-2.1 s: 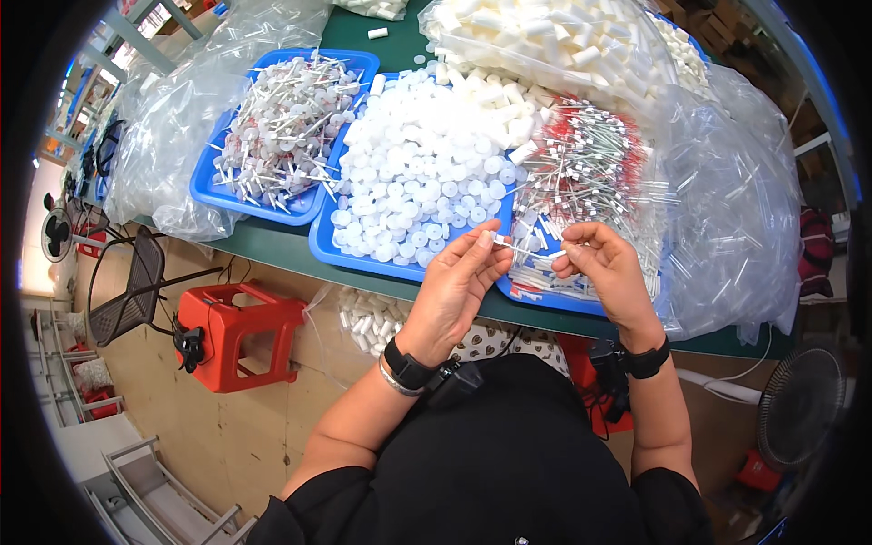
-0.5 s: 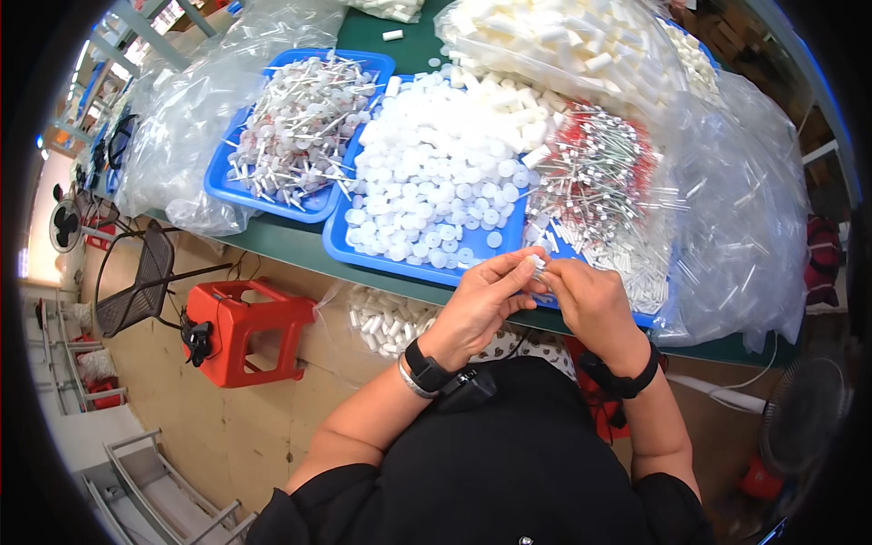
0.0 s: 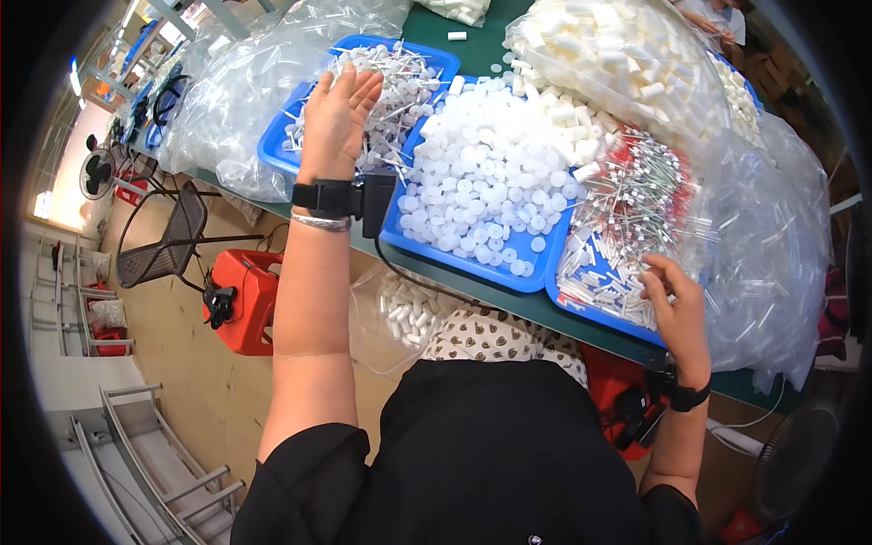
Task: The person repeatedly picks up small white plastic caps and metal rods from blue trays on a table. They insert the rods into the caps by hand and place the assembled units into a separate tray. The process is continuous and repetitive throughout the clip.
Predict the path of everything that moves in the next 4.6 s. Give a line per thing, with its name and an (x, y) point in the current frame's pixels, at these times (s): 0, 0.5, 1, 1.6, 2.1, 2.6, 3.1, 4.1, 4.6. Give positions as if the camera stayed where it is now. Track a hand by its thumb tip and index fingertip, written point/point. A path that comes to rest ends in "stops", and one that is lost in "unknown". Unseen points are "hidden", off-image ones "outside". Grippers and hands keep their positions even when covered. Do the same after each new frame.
left hand: (350, 65)/(351, 66) (400, 173)/(386, 152) (361, 112)/(378, 96) (331, 102)/(338, 79) (364, 148)/(379, 122) (384, 164)/(388, 157) (363, 119)/(353, 106) (394, 122)/(392, 110) (530, 254)/(536, 237)
right hand: (646, 277)/(647, 261) (659, 281)/(655, 271) (665, 280)/(663, 272) (676, 285)/(674, 277) (670, 286)/(668, 278) (668, 287)/(669, 279) (670, 289)/(670, 281) (645, 269)/(650, 270) (645, 272)/(651, 271)

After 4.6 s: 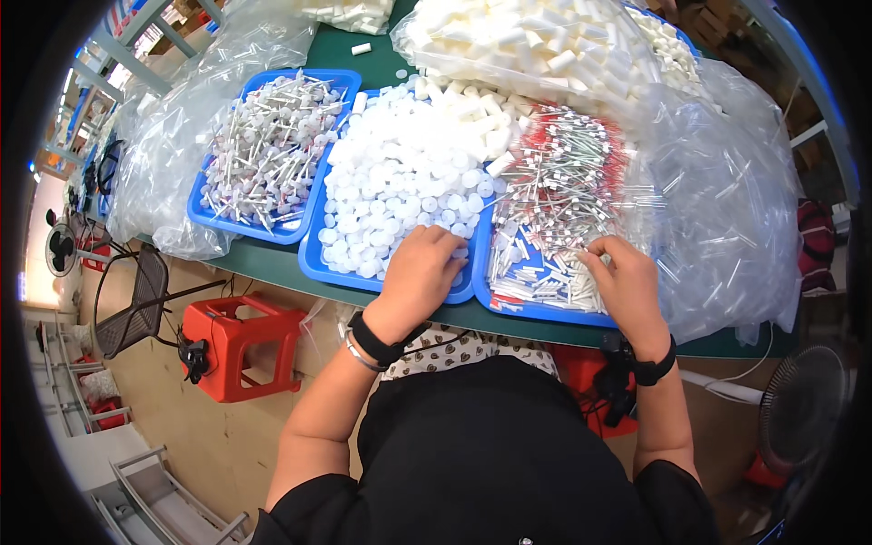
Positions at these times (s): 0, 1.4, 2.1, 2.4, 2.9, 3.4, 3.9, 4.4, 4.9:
round white plastic cap: hidden (519, 275) (527, 282) (494, 254) (506, 254) (513, 258) (531, 271) (313, 166) hidden
thin metal rod: hidden (549, 279) (538, 281) (514, 269) (526, 265) (537, 269) (542, 277) (325, 168) hidden
small white plastic sleeve: hidden hidden hidden hidden hidden (567, 278) (549, 280) hidden hidden
left hand: (459, 260)/(462, 242) (507, 271)/(521, 264) (519, 279)/(536, 277) (480, 249)/(500, 250) (495, 248)/(510, 244) (505, 253)/(519, 249) (523, 273)/(533, 255) (305, 172)/(307, 158) (456, 251)/(462, 227)
right hand: (586, 256)/(593, 252) (568, 288)/(571, 281) (555, 295)/(549, 282) (603, 264)/(602, 253) (583, 282)/(584, 275) (571, 288)/(575, 278) (556, 284)/(554, 282) (578, 255)/(577, 244) (576, 263)/(580, 258)

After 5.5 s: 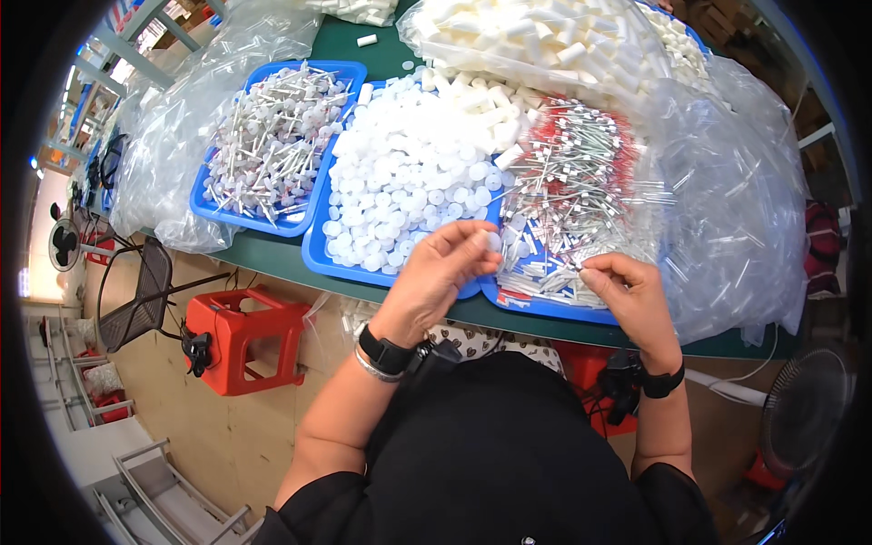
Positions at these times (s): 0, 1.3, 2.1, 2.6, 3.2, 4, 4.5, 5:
round white plastic cap: (493, 241) (537, 277) (276, 143) hidden hidden hidden hidden hidden
thin metal rod: (574, 268) (549, 281) hidden hidden hidden hidden hidden hidden
round white plastic cap: hidden hidden hidden hidden hidden (500, 259) (507, 263) (516, 271)
left hand: (483, 233)/(492, 231) (524, 271)/(537, 262) (276, 155)/(273, 138) (454, 254)/(461, 229) (454, 223)/(452, 214) (482, 247)/(508, 247) (497, 259)/(512, 252) (506, 265)/(520, 256)
right hand: (584, 278)/(583, 271) (562, 286)/(567, 284) (587, 278)/(583, 271) (584, 262)/(580, 258) (593, 252)/(595, 242) (552, 280)/(556, 276) (553, 282)/(558, 278) (545, 286)/(549, 288)

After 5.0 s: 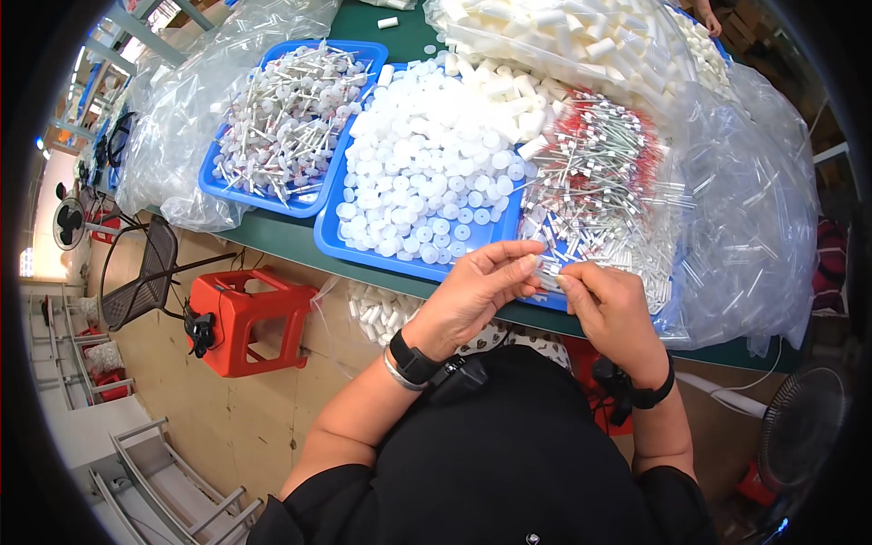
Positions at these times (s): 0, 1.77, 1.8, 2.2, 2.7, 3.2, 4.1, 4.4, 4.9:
round white plastic cap: (535, 264) (521, 240) (520, 241) (516, 240) (544, 260) (545, 265) hidden hidden hidden
thin metal rod: (549, 274) (544, 255) (544, 255) (539, 253) (554, 269) (545, 275) hidden hidden hidden
small white plastic sleeve: hidden (579, 268) (580, 269) (573, 266) (561, 273) hidden hidden hidden hidden
metal rod with white cap: hidden hidden hidden hidden hidden hidden (281, 137) (481, 224) (548, 258)
left hand: (525, 258)/(539, 249) (512, 238)/(527, 232) (512, 238)/(527, 232) (507, 238)/(523, 231) (532, 255)/(548, 251) (528, 251)/(540, 250) (271, 122)/(270, 120) (451, 218)/(446, 199) (518, 249)/(527, 233)
right hand: (564, 281)/(568, 283) (587, 280)/(590, 275) (587, 280)/(589, 275) (583, 276)/(585, 270) (568, 269)/(560, 283) (552, 280)/(546, 268) (612, 278)/(610, 270) (606, 282)/(601, 280) (594, 283)/(595, 278)

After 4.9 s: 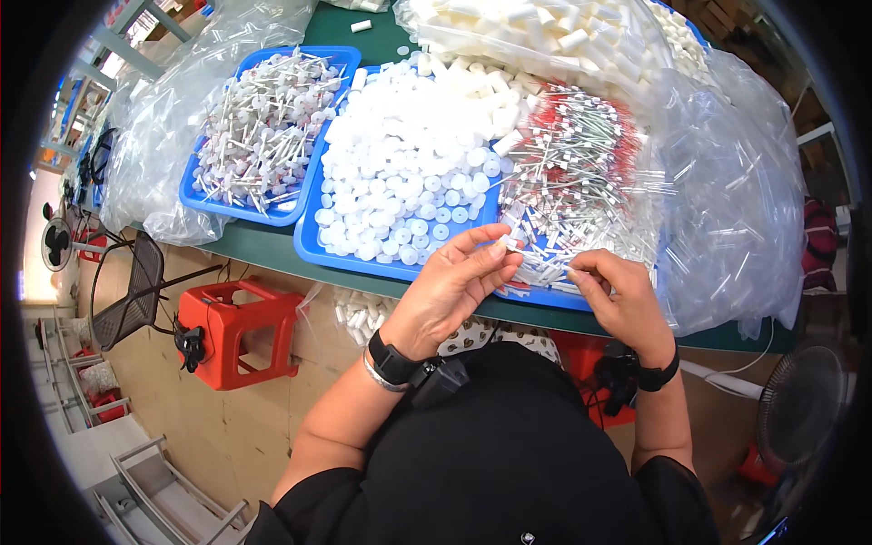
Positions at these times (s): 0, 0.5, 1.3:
metal rod with white cap: (529, 253) (530, 257) (484, 234)
small white plastic sleeve: (568, 268) (557, 267) (500, 245)
left hand: (498, 246)/(507, 229) (506, 258)/(513, 237) (466, 236)/(470, 215)
right hand: (577, 276)/(578, 271) (564, 278)/(565, 270) (551, 249)/(548, 241)

